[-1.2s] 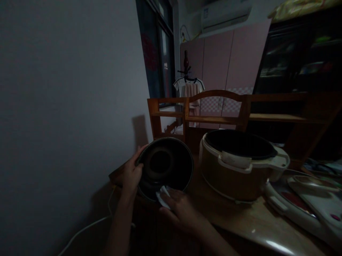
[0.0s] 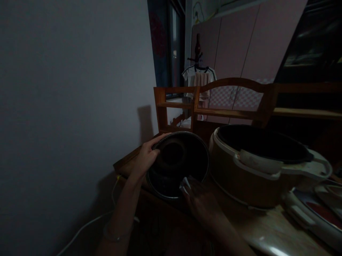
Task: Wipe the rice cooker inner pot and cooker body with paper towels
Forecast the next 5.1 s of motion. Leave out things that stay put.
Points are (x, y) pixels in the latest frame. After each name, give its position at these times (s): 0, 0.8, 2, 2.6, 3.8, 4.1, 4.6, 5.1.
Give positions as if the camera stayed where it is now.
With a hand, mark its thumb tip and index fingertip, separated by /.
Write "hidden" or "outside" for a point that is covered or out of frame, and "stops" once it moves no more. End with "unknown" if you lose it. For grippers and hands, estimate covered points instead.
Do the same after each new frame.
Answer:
dark metal inner pot: (177, 164) (182, 165) (181, 165) (181, 159) stops
left hand: (160, 153)/(169, 133) (171, 150)/(183, 135) (167, 151)/(180, 134) (170, 142)/(181, 128) (169, 145)/(182, 129) stops
right hand: (186, 194)/(180, 185) (180, 193)/(180, 180) (185, 201)/(184, 183) (185, 193)/(183, 183) unknown

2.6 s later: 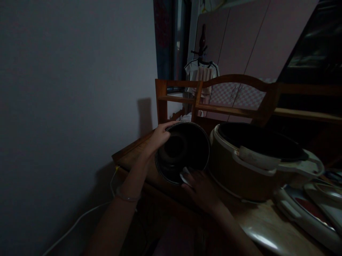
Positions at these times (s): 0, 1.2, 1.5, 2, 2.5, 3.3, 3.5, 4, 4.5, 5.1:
dark metal inner pot: (182, 153) (182, 153) (182, 153) (182, 155) (182, 155) (182, 155) (183, 156) (181, 152) (181, 151) (170, 153)
white paper towel: (185, 176) (183, 181) (182, 182) (185, 178) (186, 177) (180, 178) (179, 180) (179, 176) (178, 175) (158, 179)
left hand: (171, 136)/(183, 123) (170, 138)/(184, 123) (171, 139)/(184, 124) (171, 139)/(184, 125) (171, 139)/(183, 124) (171, 140)/(184, 125) (171, 141)/(185, 126) (169, 141)/(166, 124) (162, 157)/(151, 145) (149, 146)/(148, 131)

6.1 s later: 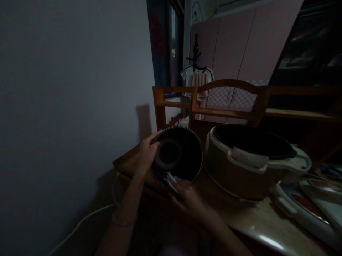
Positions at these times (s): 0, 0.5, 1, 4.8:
dark metal inner pot: (175, 158) (176, 158) (177, 157) (249, 131)
white paper towel: (172, 181) (175, 181) (189, 172) hidden
right hand: (172, 197)/(167, 180) (176, 195)/(170, 179) (191, 178)/(187, 169) (291, 128)/(298, 136)

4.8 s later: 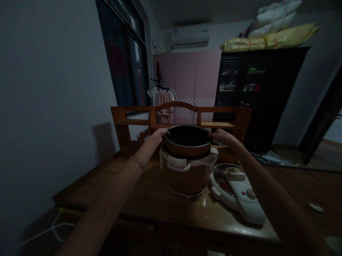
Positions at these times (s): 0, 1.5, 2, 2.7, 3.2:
white paper towel: hidden (232, 159) (188, 200) (145, 186) (145, 186)
right hand: (209, 136)/(213, 141) (235, 150)/(231, 155) (192, 196)/(191, 197) (237, 172)/(238, 163) (225, 143)/(219, 150)

